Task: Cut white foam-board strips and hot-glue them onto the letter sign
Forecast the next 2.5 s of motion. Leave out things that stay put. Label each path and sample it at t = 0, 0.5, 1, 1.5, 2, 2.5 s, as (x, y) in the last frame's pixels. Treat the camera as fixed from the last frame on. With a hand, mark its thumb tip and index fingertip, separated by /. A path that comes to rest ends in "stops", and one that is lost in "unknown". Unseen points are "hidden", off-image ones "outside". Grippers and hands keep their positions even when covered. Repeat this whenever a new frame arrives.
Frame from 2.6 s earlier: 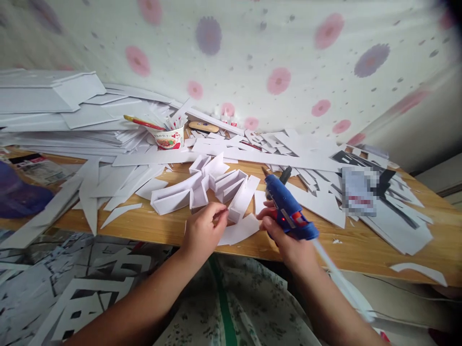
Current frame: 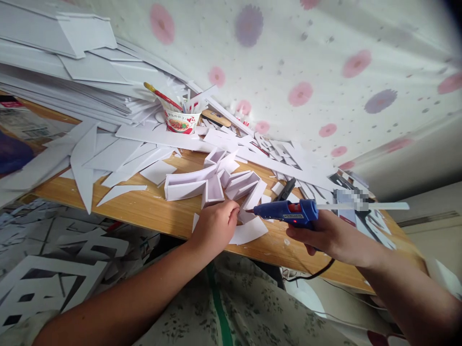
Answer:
blue hot glue gun: (289, 211) (282, 253) (272, 249) (274, 250) (290, 222) (304, 214)
right hand: (284, 229)/(279, 226) (286, 264)/(281, 260) (274, 257)/(271, 255) (274, 260)/(275, 260) (283, 236)/(276, 230) (288, 226)/(284, 226)

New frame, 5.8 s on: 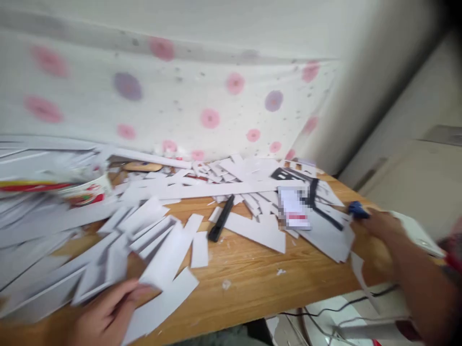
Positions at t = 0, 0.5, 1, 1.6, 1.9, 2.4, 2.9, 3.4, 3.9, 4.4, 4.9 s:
black utility knife: (222, 218) (222, 218) (222, 218) (222, 218) (222, 218) (222, 218) (222, 218) (222, 218) (222, 218) (222, 218) (219, 229)

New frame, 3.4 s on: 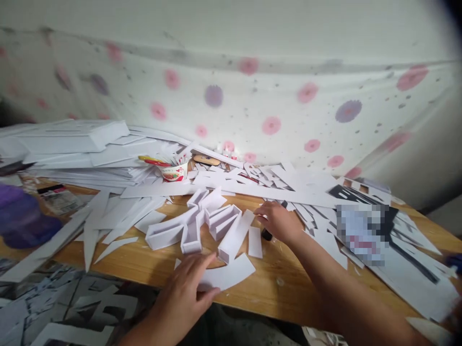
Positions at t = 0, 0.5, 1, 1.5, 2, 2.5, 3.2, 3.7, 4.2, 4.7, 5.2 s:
white foam-board letter sign: (206, 229) (206, 229) (206, 229) (206, 229) (207, 226) (209, 241) (201, 221) stops
black utility knife: (267, 233) (267, 233) (267, 233) (270, 225) (272, 226) (280, 232) (290, 225) (270, 215) (261, 233) (252, 241) (250, 241)
left hand: (207, 283)/(215, 255) (198, 293)/(210, 270) (200, 291)/(210, 273) (188, 262)/(195, 248) (198, 246)/(201, 236) (182, 243)/(191, 246) (175, 214)/(183, 212) (191, 250)/(204, 241) (206, 256)/(214, 239) (206, 257)/(215, 247) (207, 257)/(211, 259)
right hand: (257, 215)/(252, 215) (240, 208)/(241, 206) (249, 208)/(250, 206) (262, 212)/(270, 217) (268, 215)/(275, 223) (276, 223)/(276, 222) (293, 228)/(279, 223) (282, 222)/(269, 213) (271, 244)/(261, 235) (257, 245)/(255, 240) (254, 246)/(257, 243)

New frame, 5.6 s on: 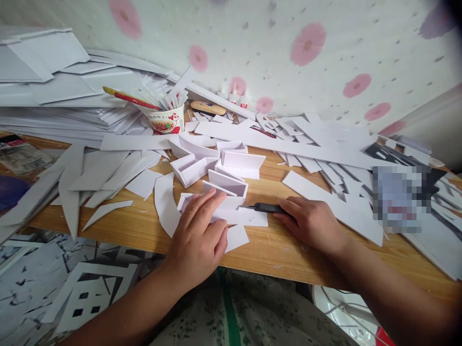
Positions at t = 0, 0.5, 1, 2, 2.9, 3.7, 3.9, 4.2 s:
white foam-board letter sign: (215, 183) (213, 183) (209, 182) (203, 185) (213, 185) (224, 185) stops
black utility knife: (271, 208) (270, 207) (268, 207) (266, 207) (267, 208) (262, 211) stops
left hand: (222, 226)/(227, 229) (223, 226)/(227, 228) (221, 227)/(226, 228) (220, 226)/(226, 225) (223, 223)/(230, 218) (239, 211)/(241, 214) stops

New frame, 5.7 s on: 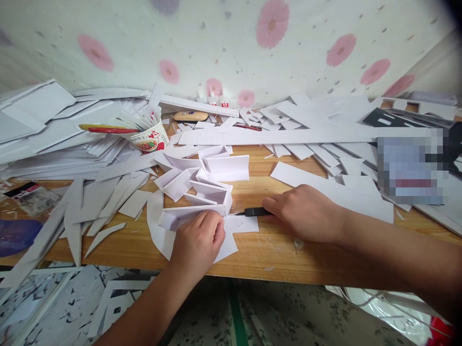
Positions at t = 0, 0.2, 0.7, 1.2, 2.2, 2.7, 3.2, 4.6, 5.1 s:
white foam-board letter sign: (199, 193) (199, 192) (198, 193) (197, 194) (191, 207) stops
black utility knife: (256, 211) (254, 212) (248, 213) (248, 214) (277, 213) (282, 216) (280, 215) (278, 205) (293, 186)
left hand: (215, 221)/(218, 231) (214, 222)/(217, 232) (213, 222)/(217, 233) (213, 224)/(216, 234) (185, 261)/(185, 269) (95, 298)/(96, 305) unknown
right hand: (267, 213)/(275, 214) (269, 212)/(273, 214) (266, 214)/(271, 214) (268, 214)/(271, 213) (280, 209)/(284, 204) (282, 210)/(285, 203) (282, 209)/(287, 203) (284, 206)/(284, 202) (293, 193)/(299, 191)

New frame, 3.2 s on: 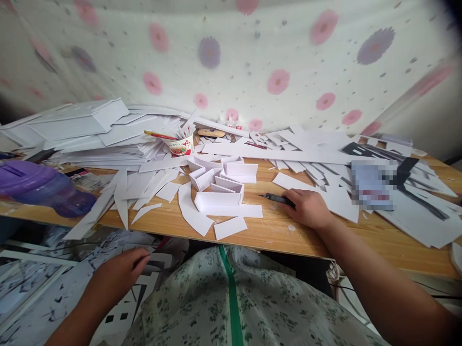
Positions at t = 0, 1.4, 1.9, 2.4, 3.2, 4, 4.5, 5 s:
black utility knife: (280, 199) (280, 195) (288, 183) (289, 187) (299, 195) stops
long white foam-board strip: (302, 186) (302, 186) (302, 186) (302, 186) (302, 186) (302, 186) (305, 187) (313, 176)
right hand: (281, 203)/(285, 200) (283, 202)/(283, 200) (289, 193)/(294, 193) (288, 195)/(295, 194) (254, 226)/(251, 212) (274, 214)/(266, 211) (322, 195)/(320, 189) (335, 187)/(333, 181)

